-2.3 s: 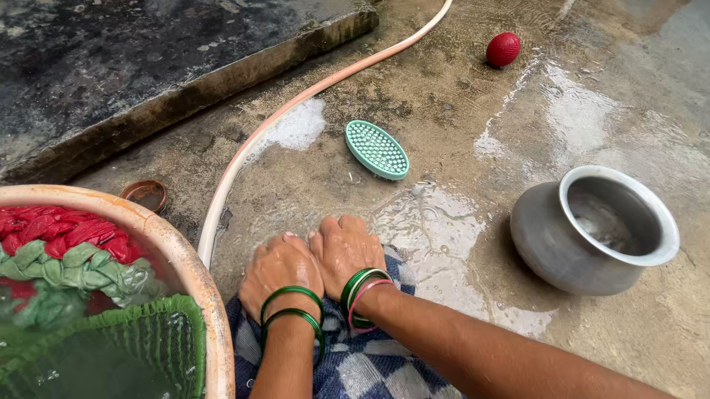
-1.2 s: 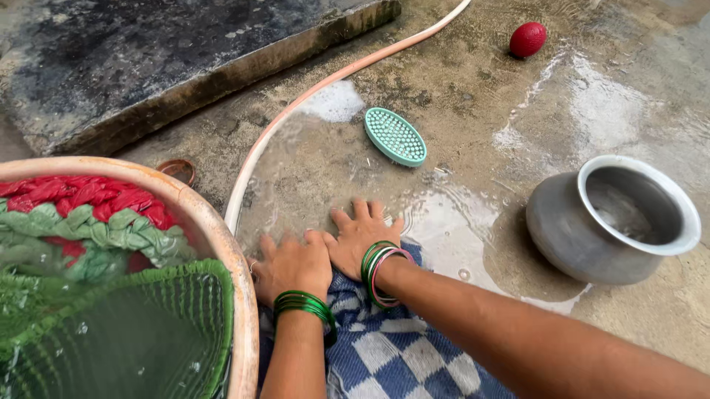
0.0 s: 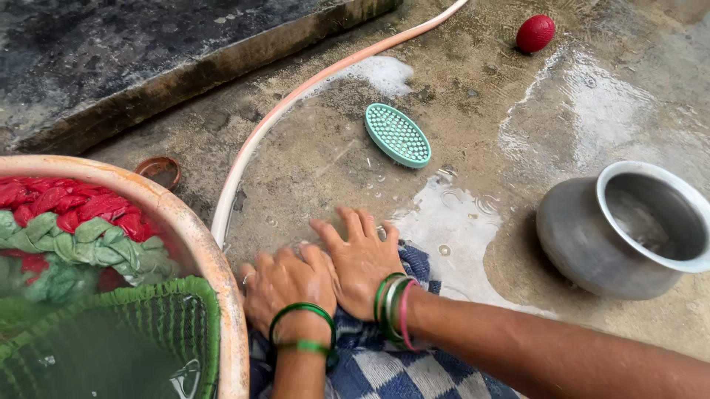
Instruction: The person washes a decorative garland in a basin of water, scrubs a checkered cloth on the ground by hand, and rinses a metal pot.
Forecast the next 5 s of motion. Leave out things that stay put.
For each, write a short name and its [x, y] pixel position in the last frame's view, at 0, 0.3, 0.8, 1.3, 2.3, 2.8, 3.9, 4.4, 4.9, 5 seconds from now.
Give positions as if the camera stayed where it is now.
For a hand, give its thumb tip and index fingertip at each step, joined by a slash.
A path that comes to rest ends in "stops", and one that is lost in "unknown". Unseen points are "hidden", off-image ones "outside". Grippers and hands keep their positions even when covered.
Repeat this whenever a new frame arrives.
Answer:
blue and white checkered cloth: [366, 344] [362, 365] [361, 343] [356, 352] [379, 337] [382, 352] outside stops
green artificial grass mat: [111, 346] [111, 346] [111, 346] [111, 346] [111, 346] [111, 346] outside outside outside outside
left hand: [309, 243]/[290, 258] [298, 241]/[274, 241] [305, 244]/[281, 261] [360, 314]/[319, 289] [320, 246]/[309, 280] [317, 244]/[305, 269] outside/[31, 369] outside outside outside
right hand: [317, 263]/[319, 224] [308, 253]/[316, 222] [308, 270]/[301, 231] [342, 335]/[325, 273] [323, 278]/[336, 281] [328, 265]/[340, 261] outside/[91, 395] outside outside/[46, 388] [125, 395]/[68, 349]

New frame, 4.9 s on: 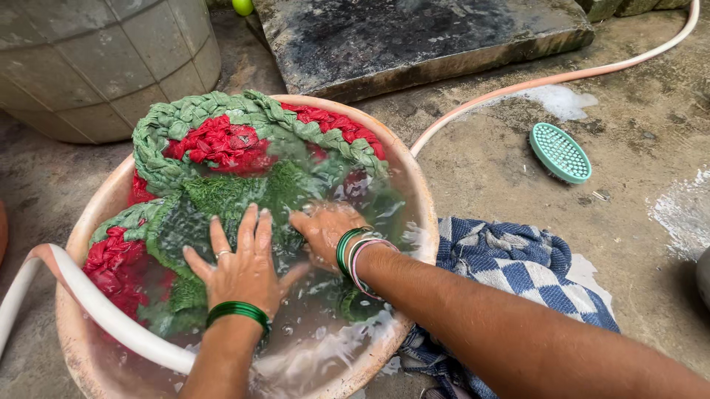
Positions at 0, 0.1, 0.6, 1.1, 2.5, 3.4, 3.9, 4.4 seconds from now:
green artificial grass mat: [244, 238] [247, 236] [239, 241] [247, 214] [236, 239] [301, 224] stops
round metal pot: [704, 277] [704, 277] [704, 277] [704, 277] [704, 277] [704, 277] [704, 277] outside
left hand: [304, 275]/[262, 212] [298, 280]/[266, 211] [265, 266]/[259, 211] [277, 244]/[258, 233] [301, 259]/[281, 237] [345, 152]/[371, 152] outside [654, 251]/[628, 250]
right hand: [312, 240]/[297, 221] [316, 251]/[296, 213] [311, 258]/[294, 228] [323, 206]/[311, 187] [302, 245]/[297, 210] [406, 150]/[390, 143] outside [694, 257]/outside

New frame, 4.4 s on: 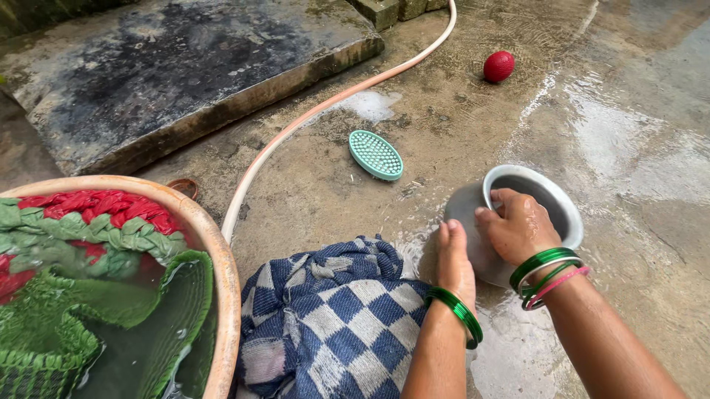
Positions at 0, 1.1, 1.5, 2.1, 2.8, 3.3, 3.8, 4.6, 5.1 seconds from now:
green artificial grass mat: [102, 332] [102, 332] [102, 332] [102, 332] [102, 332] [102, 332] outside [24, 374] [58, 360]
round metal pot: [510, 227] [323, 231] [442, 212] [581, 220] [597, 223] [516, 242] stops
left hand: [451, 218]/[446, 218] [355, 196]/[271, 193] [394, 202]/[353, 189] [434, 226]/[406, 216] [370, 212]/[349, 193] [75, 300]/[14, 278] [107, 336]/[31, 309] [94, 301]/[53, 316] [87, 288]/[53, 317]
right hand: [480, 212]/[491, 198] [379, 201]/[414, 169] [480, 189]/[506, 188] [618, 192]/[657, 247] [606, 181]/[692, 193] [130, 290]/[131, 223] [121, 372]/[99, 291] [130, 332]/[116, 289] [145, 309]/[142, 287]

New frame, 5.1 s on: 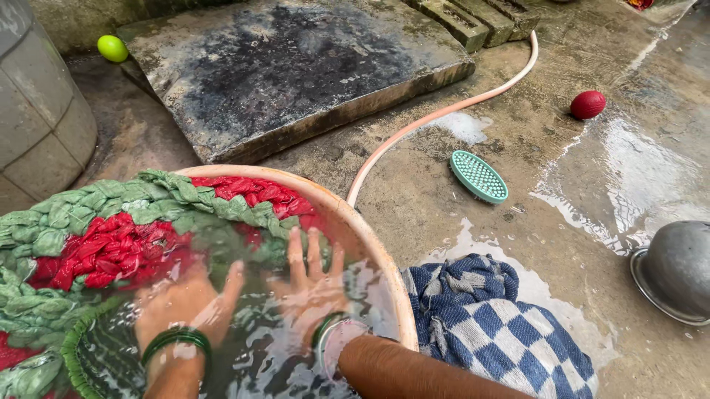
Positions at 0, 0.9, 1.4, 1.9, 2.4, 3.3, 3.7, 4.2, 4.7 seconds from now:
green artificial grass mat: [205, 332] [214, 381] [217, 362] [217, 372] [220, 367] [234, 383] [222, 372] [228, 382] outside
left hand: [238, 268]/[196, 291] outside/[251, 318] [245, 353]/[247, 307] [233, 340]/[249, 286] [228, 360]/[159, 337] [215, 338]/[188, 342] [220, 338]/[157, 341] [217, 347]/[189, 345] [245, 348]/[178, 334]
right hand: [276, 295]/[270, 274] [293, 339]/[271, 281] [275, 307]/[269, 280] [270, 290]/[268, 266] [255, 326]/[240, 304] [260, 295]/[257, 282] [250, 313]/[244, 302] [257, 337]/[230, 283] [266, 324]/[261, 299]

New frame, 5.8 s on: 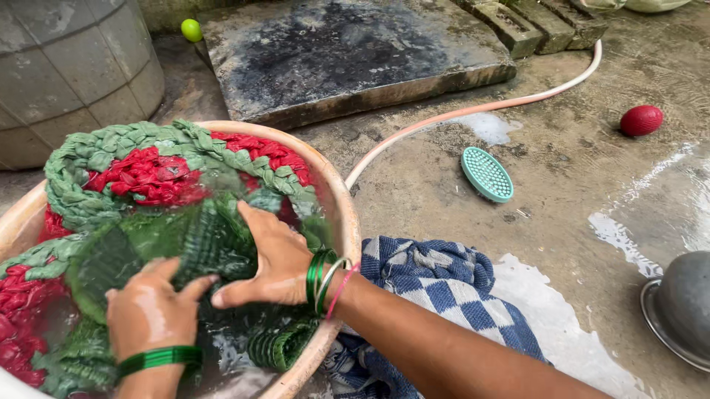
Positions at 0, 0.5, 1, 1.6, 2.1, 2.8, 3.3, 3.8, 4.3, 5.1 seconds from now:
green artificial grass mat: [200, 266] [368, 136] hidden outside outside outside outside outside outside outside
left hand: [217, 279]/[195, 254] [361, 64]/[335, 39] outside outside outside outside outside outside/[686, 242] outside/[680, 249] outside/[677, 258]
right hand: [224, 302]/[247, 202] [313, 165]/[351, 84] outside outside outside outside outside outside outside outside

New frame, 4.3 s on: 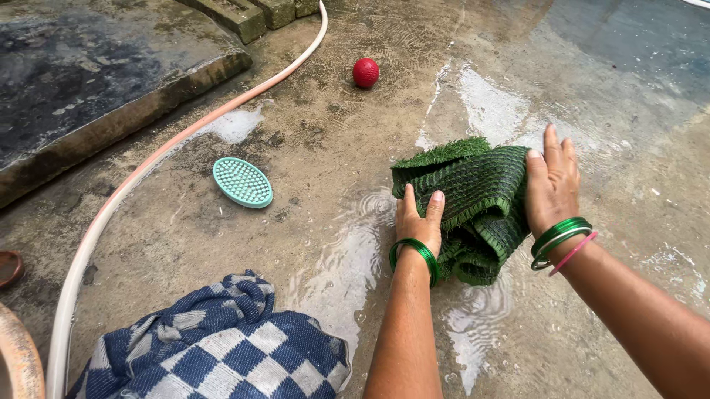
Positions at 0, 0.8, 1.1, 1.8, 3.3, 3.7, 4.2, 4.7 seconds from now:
green artificial grass mat: [468, 205] [450, 214] [460, 213] [453, 224] [457, 241] [467, 253] stops
left hand: [441, 193]/[403, 185] [428, 197]/[404, 193] [427, 202]/[399, 198] [411, 202]/[390, 199] [406, 197]/[380, 192] [386, 189]/[363, 183] [216, 140]/[193, 121] outside
right hand: [530, 159]/[552, 129] [485, 171]/[486, 148] [455, 175]/[456, 143] [452, 193]/[457, 161] [432, 201]/[434, 166] [413, 184]/[418, 143] [279, 163]/[281, 105] outside

